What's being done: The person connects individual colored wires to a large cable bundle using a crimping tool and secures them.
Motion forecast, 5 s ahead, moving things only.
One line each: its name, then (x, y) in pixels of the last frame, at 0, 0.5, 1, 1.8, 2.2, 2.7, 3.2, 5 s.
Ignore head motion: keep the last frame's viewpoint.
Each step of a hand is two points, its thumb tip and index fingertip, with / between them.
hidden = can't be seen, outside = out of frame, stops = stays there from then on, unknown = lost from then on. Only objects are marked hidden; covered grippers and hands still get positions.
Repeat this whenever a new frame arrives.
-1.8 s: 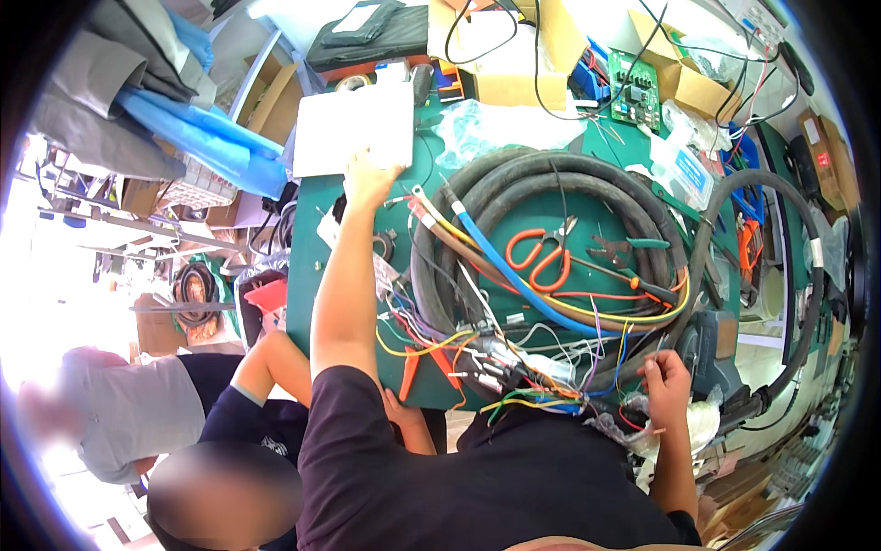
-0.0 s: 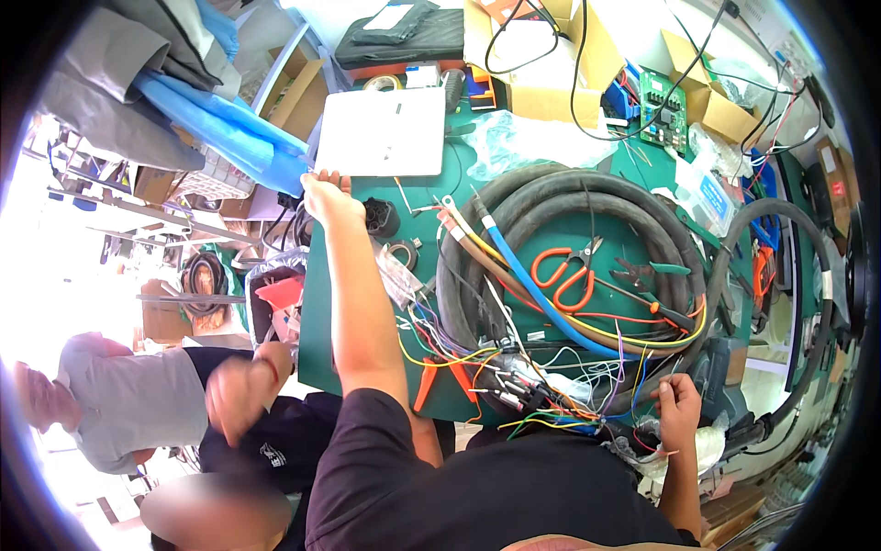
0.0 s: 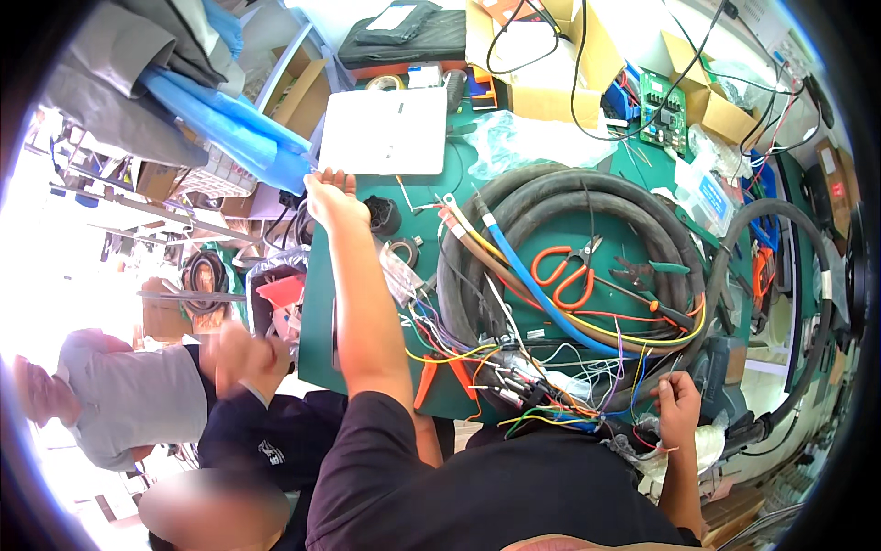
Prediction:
left hand: (308, 178)/(321, 170) (391, 304)/(413, 292) (460, 389)/(484, 370) outside (640, 546)/(664, 548) (599, 437)/(618, 429) (595, 420)/(611, 412) unknown

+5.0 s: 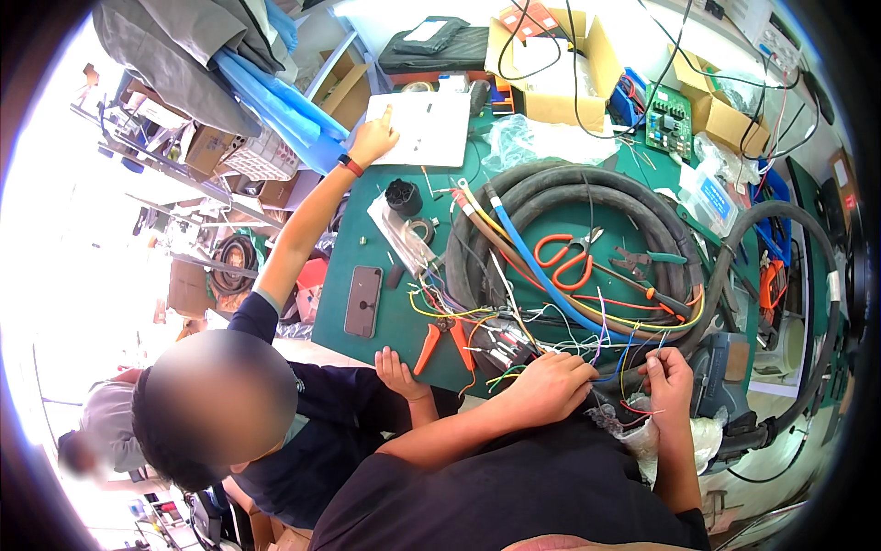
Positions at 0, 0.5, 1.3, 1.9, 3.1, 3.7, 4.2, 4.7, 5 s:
bunch of thin colored wires: (639, 368) (639, 368) (640, 368) (639, 367) (638, 367) (635, 365) (623, 362) (616, 368) (614, 368)
right hand: (652, 357)/(649, 360) (652, 357)/(649, 359) (652, 357)/(649, 359) (653, 356)/(650, 360) (648, 355)/(646, 353) (644, 356)/(641, 357) (629, 355)/(627, 356) (622, 356)/(622, 354) (621, 355)/(621, 352)

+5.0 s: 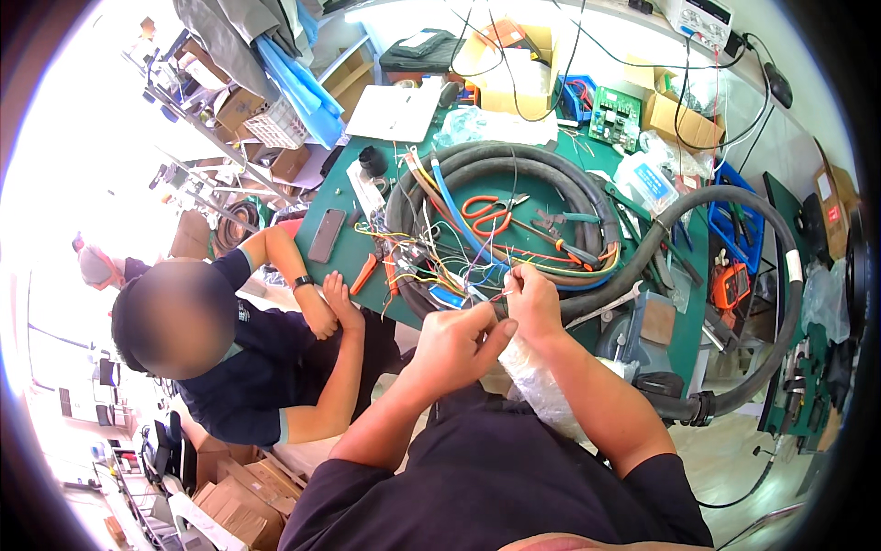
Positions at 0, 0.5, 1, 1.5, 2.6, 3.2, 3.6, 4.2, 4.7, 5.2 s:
bunch of thin colored wires: (504, 291) (522, 291) (538, 293) (535, 291) (514, 293) (522, 293) (519, 288) (521, 290) (528, 292) (529, 292)
left hand: (508, 326)/(487, 334) (464, 332)/(463, 328) (357, 203)/(309, 162) (429, 311)/(422, 313) (453, 331)/(451, 331) (489, 320)/(485, 307) (455, 299)/(452, 295) (463, 301)/(461, 296) (373, 245)/(379, 249) (376, 234)/(379, 240)
right hand: (508, 276)/(512, 278) (526, 280)/(529, 279) (545, 280)/(547, 281) (543, 279)/(545, 280) (515, 277)/(517, 282) (525, 276)/(525, 280) (525, 277)/(524, 278) (529, 276)/(527, 279) (536, 276)/(534, 278) unknown

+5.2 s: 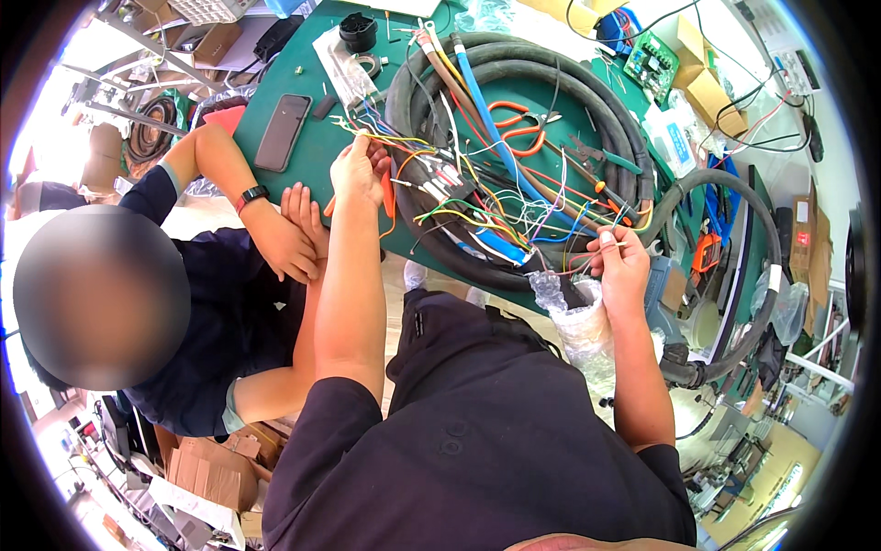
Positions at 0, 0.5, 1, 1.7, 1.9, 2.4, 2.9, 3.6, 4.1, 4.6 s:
thin green wire: (440, 208) (440, 208) (440, 208) (438, 180) (478, 171) (583, 189) (552, 206) (558, 185) stops
bunch of thin colored wires: (584, 244) (586, 243) (583, 241) (570, 234) (568, 231) (558, 233) (578, 237) (563, 225) (556, 220) (564, 218)
left hand: (363, 131)/(366, 139) (356, 146)/(360, 150) (354, 151)/(355, 150) (436, 187)/(434, 176) (466, 170)/(471, 165) (584, 196)/(581, 186) (556, 190)/(550, 185) (561, 194)/(553, 181) (345, 185)/(343, 182) (334, 175)/(342, 177)

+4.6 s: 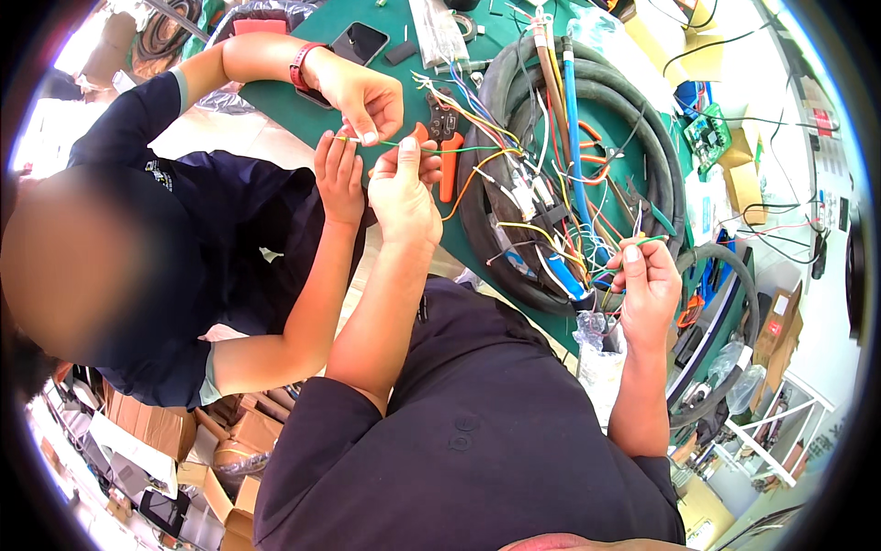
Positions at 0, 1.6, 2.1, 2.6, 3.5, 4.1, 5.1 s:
green-handled wire stripper: (644, 205) (647, 207) (762, 234) (691, 269) (666, 297) stops
thin green wire: (647, 241) (575, 237) (594, 216) (626, 236) (630, 259) (626, 258) (626, 252)
bunch of thin colored wires: (615, 262) (627, 308) stops
left hand: (407, 138)/(412, 143) (624, 254)/(613, 249) (628, 239)/(622, 237) (645, 260)/(639, 257) (657, 285)/(654, 277) (652, 286)/(647, 279) (653, 278)/(650, 273)
right hand: (632, 246)/(623, 247) (654, 213)/(659, 206) (737, 239)/(735, 218) (673, 303)/(670, 239) (653, 311)/(677, 278) stops

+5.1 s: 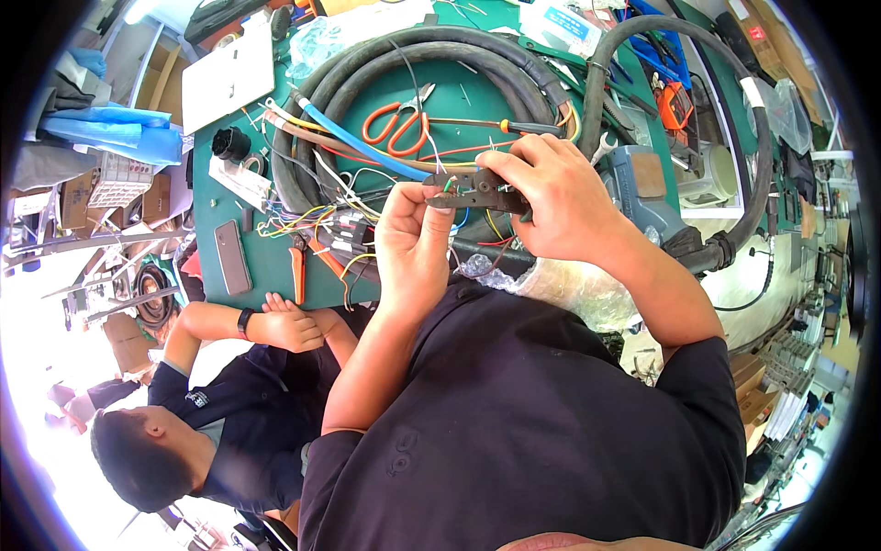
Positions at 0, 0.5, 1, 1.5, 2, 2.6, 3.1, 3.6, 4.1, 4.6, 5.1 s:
green-handled wire stripper: (487, 191) (487, 190) (489, 191) (490, 193) (488, 195) (481, 224) (648, 114) (542, 197) (594, 71) (565, 54) (565, 54)
thin green wire: (449, 185) (450, 183) (454, 185) (455, 185) (452, 186) (426, 215) (407, 228) (435, 188) (408, 196) (378, 232) (462, 158)
thin black heat-shrink tube: hidden hidden hidden hidden hidden hidden hidden hidden hidden (509, 78) (487, 140)
left hand: (443, 200)/(441, 197) (446, 203)/(442, 195) (450, 203)/(445, 200) (452, 197)/(449, 200) (451, 196)/(449, 203) (447, 215)/(458, 236) (409, 228)/(417, 260) (431, 201)/(459, 200) (413, 205)/(433, 200) (387, 236)/(393, 240) (474, 167)/(471, 170)
right hand: (525, 205)/(491, 163) (518, 209)/(492, 163) (516, 213)/(492, 165) (518, 213)/(495, 168) (520, 216)/(498, 175) (520, 235)/(493, 201) (655, 137)/(646, 115) (589, 232)/(545, 152) (629, 104)/(615, 61) (515, 108)/(518, 105) (493, 183)/(491, 171)

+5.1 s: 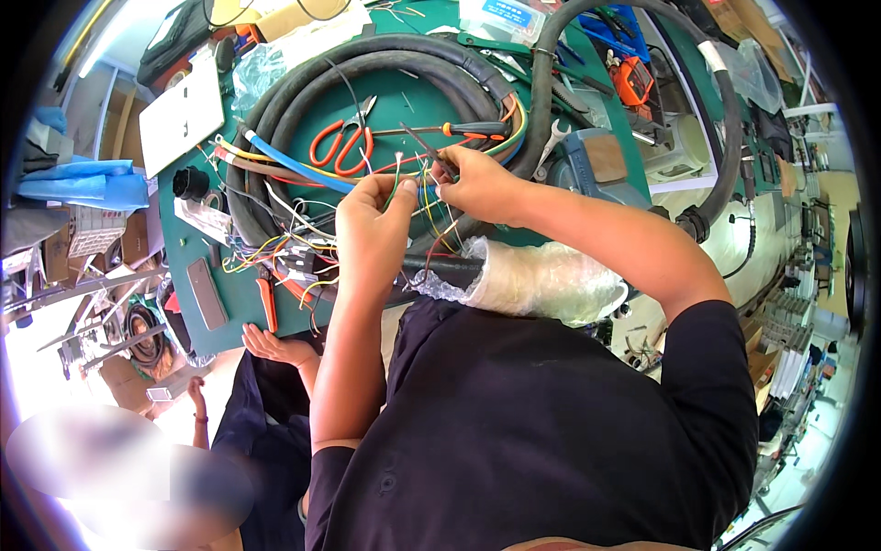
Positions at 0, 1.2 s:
thin black heat-shrink tube: (428, 149) (489, 124)
right hand: (439, 192)/(437, 179) (487, 156)/(479, 125)

